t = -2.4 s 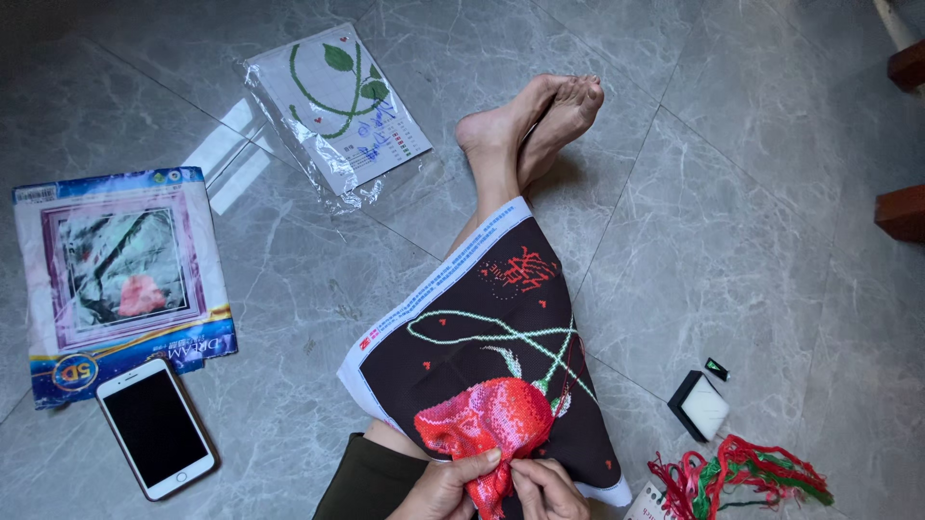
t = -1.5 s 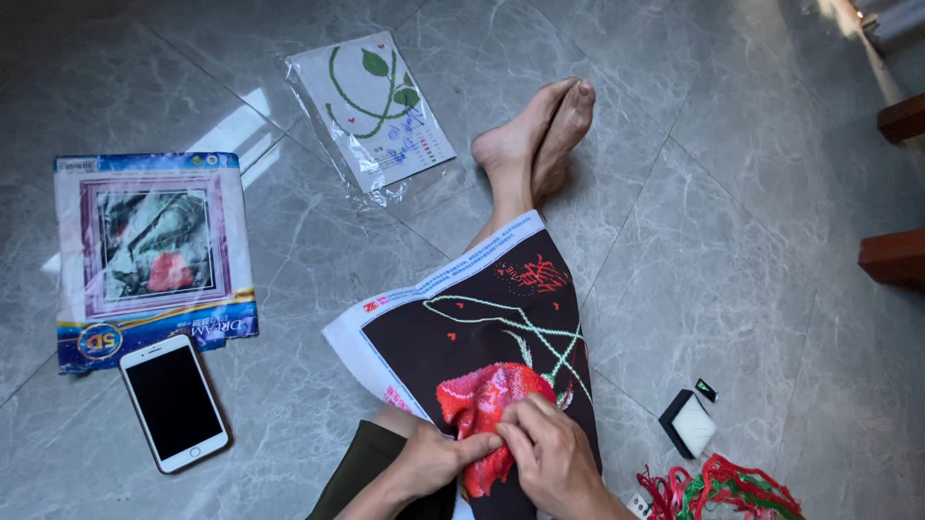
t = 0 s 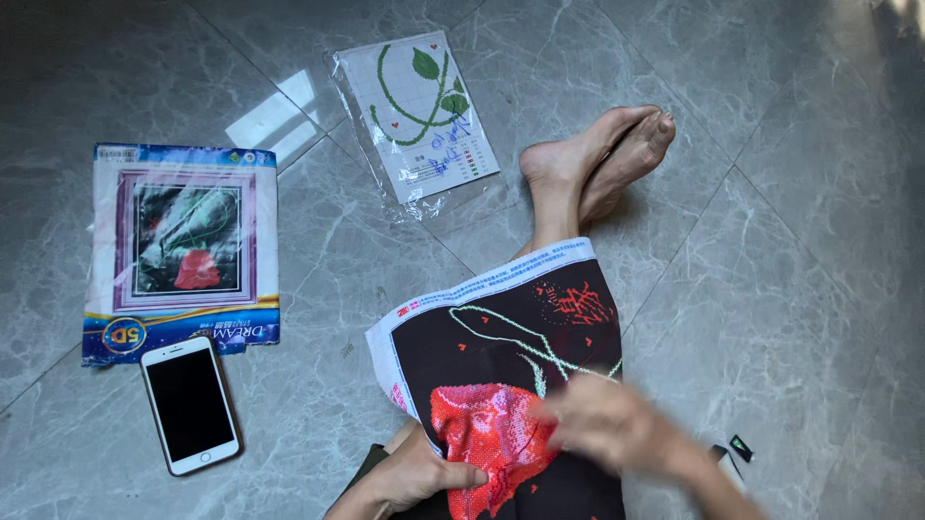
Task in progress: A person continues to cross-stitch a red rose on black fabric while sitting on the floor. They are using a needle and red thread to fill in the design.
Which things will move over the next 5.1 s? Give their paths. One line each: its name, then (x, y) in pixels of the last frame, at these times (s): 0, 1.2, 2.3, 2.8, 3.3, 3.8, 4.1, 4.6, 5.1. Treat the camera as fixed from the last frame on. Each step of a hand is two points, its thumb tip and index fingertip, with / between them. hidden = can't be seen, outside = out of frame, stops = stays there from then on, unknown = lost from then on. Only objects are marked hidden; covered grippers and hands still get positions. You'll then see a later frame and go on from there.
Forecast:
black cross-stitch fabric with red rose: (506, 376) (519, 410) (519, 416) (520, 414) (520, 414) (517, 420) (523, 423) stops
needle with red thread: (535, 416) hidden outside (521, 518) outside outside outside outside (561, 479)
left hand: (490, 479)/(485, 414) (521, 517)/(502, 457) outside/(505, 474) outside/(505, 472) outside/(502, 474) outside/(504, 499) outside/(512, 487) (516, 516)/(514, 485) outside/(510, 463)

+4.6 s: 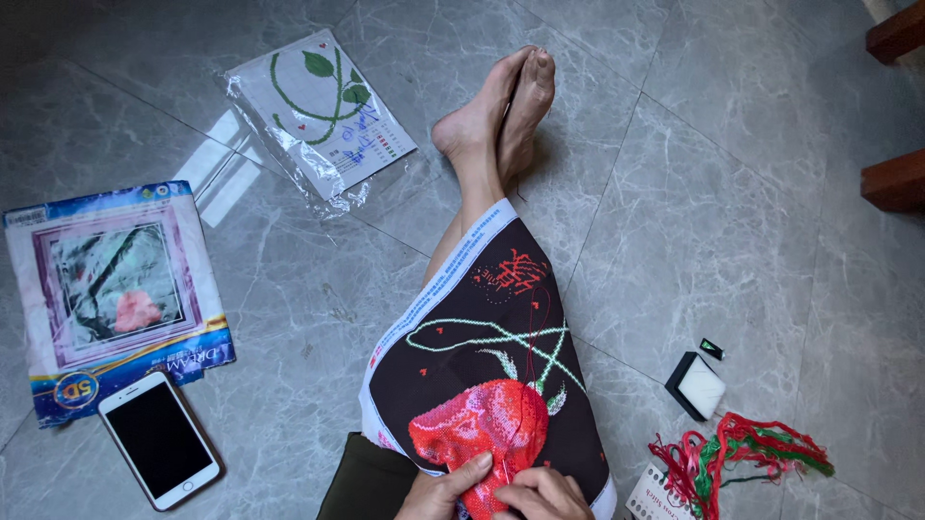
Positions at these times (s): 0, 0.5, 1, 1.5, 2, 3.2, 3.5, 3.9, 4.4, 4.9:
needle with red thread: (507, 474) (522, 409) (518, 473) (502, 472) (492, 487) (494, 480) (497, 478) (502, 478) stops
left hand: (490, 455)/(489, 431) (493, 459)/(482, 413) (491, 461)/(484, 423) (492, 463)/(480, 425) (484, 459)/(481, 430) (493, 455)/(479, 427) (497, 459)/(487, 444) (502, 456)/(490, 438) (502, 463)/(491, 445) (504, 466)/(492, 448)
right hand: (503, 499)/(495, 488) (545, 439)/(519, 412) (526, 480)/(522, 473) (512, 478)/(512, 481) (490, 491)/(496, 491) (494, 484)/(499, 477) (498, 483)/(500, 480) (501, 485)/(505, 477) (505, 485)/(505, 482) (514, 482)/(512, 480)

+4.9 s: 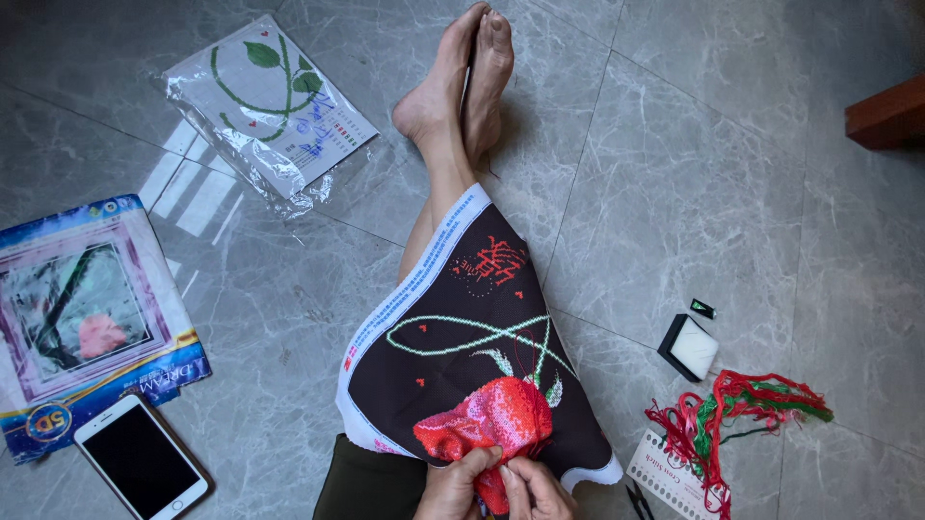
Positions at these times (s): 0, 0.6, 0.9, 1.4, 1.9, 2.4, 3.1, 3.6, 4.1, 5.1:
black cross-stitch fabric with red rose: (477, 365) (477, 366) (474, 366) (475, 364) (474, 363) (474, 363) (476, 364) (476, 365) (476, 365) (442, 389)

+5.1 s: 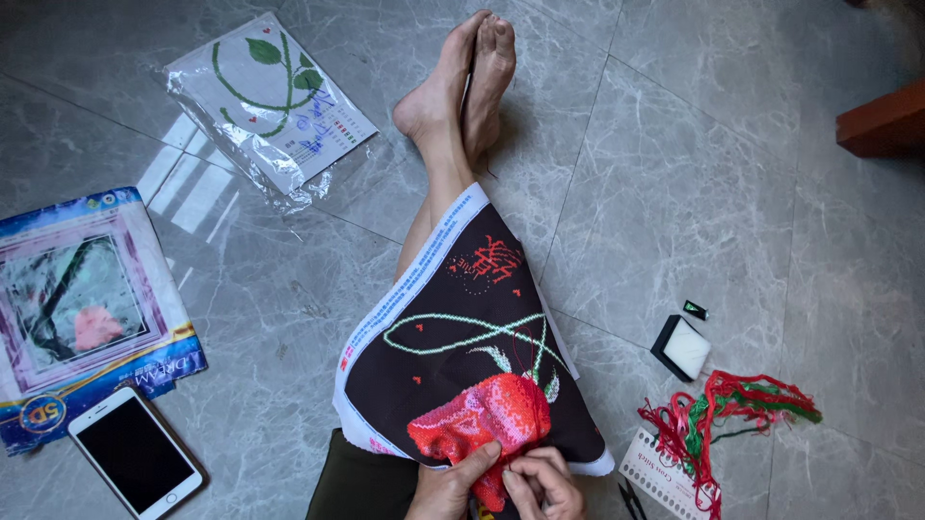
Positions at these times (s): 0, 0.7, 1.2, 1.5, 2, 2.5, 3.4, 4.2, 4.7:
black cross-stitch fabric with red rose: (441, 387) (399, 361) (395, 373) (456, 390) (421, 367) (420, 336) stops
needle with red thread: (506, 464) (474, 486) (433, 513) (425, 505) (416, 452) (428, 416) (429, 414) (434, 415) (438, 416)
left hand: (497, 444)/(481, 417) (455, 449)/(449, 426) (419, 480)/(449, 455) (402, 464)/(442, 446) (399, 422)/(395, 407) (408, 400)/(400, 385) (412, 404)/(412, 389) (425, 404)/(413, 392) (425, 406)/(418, 385)
right hand: (508, 472)/(507, 470) (475, 489)/(477, 491) (440, 512)/outside (432, 506)/(433, 512) (419, 456)/(423, 459) (433, 418)/(429, 413) (436, 418)/(430, 415) (439, 422)/(440, 419) (445, 422)/(442, 416)

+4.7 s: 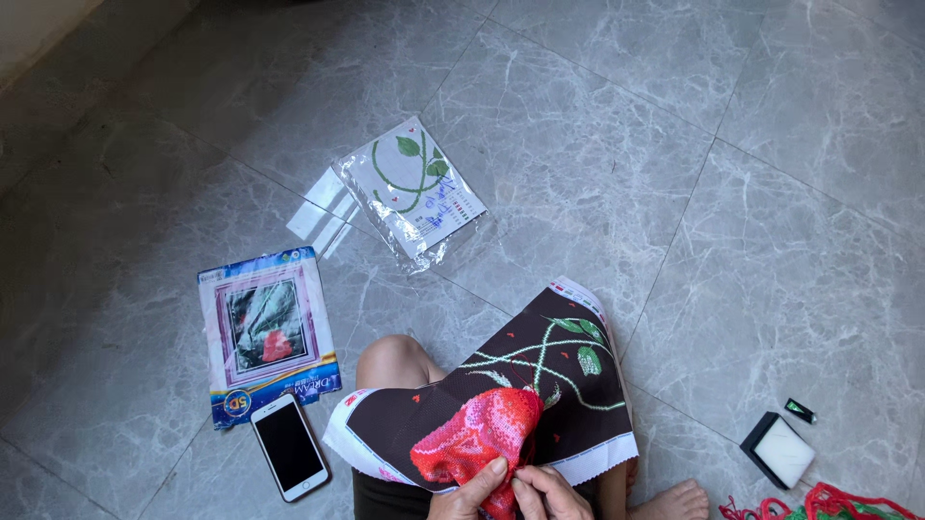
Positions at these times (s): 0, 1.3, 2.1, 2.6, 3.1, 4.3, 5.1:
black cross-stitch fabric with red rose: (499, 400) (506, 401) (503, 401) (504, 402) (504, 401) (496, 407) (484, 436)
needle with red thread: (513, 472) (515, 476) (512, 476) (515, 477) (513, 476) (516, 483) (518, 343)
left hand: (503, 462)/(499, 442) (506, 463)/(509, 453) (503, 463)/(504, 443) (505, 464)/(504, 446) (505, 463)/(508, 452) (492, 464)/(485, 459) (447, 483)/(439, 456)
right hand: (518, 479)/(516, 473) (516, 482)/(516, 477) (515, 483)/(515, 477) (517, 485)/(515, 478) (516, 482)/(515, 478) (518, 477)/(527, 468) (523, 339)/(519, 344)

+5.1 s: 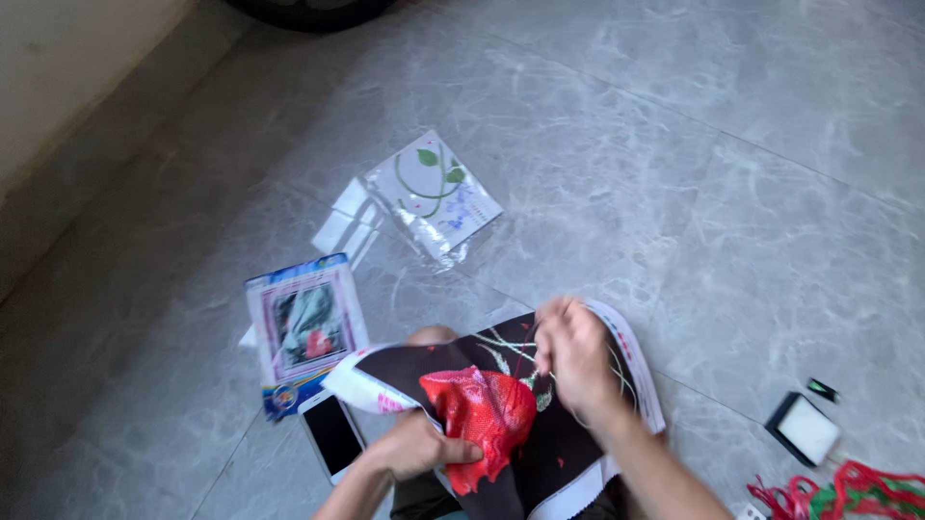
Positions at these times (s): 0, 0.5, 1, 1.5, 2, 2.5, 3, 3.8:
black cross-stitch fabric with red rose: (513, 407) (504, 400) (511, 386) stops
needle with red thread: (539, 321) (644, 200) (669, 229) (497, 421) (500, 416) (507, 430) stops
left hand: (482, 449)/(473, 428) (447, 443)/(451, 418) (469, 440)/(459, 418) (498, 435)/(483, 399) (503, 438)/(490, 405) (505, 438)/(494, 431) (502, 434)/(494, 422) (501, 432)/(492, 423)
right hand: (544, 317)/(540, 322) (703, 153)/(692, 172) (700, 198)/(676, 213) (499, 420)/(501, 422) (509, 416)/(508, 409) (519, 437)/(508, 429) (527, 433)/(514, 430) (528, 433)/(511, 429)

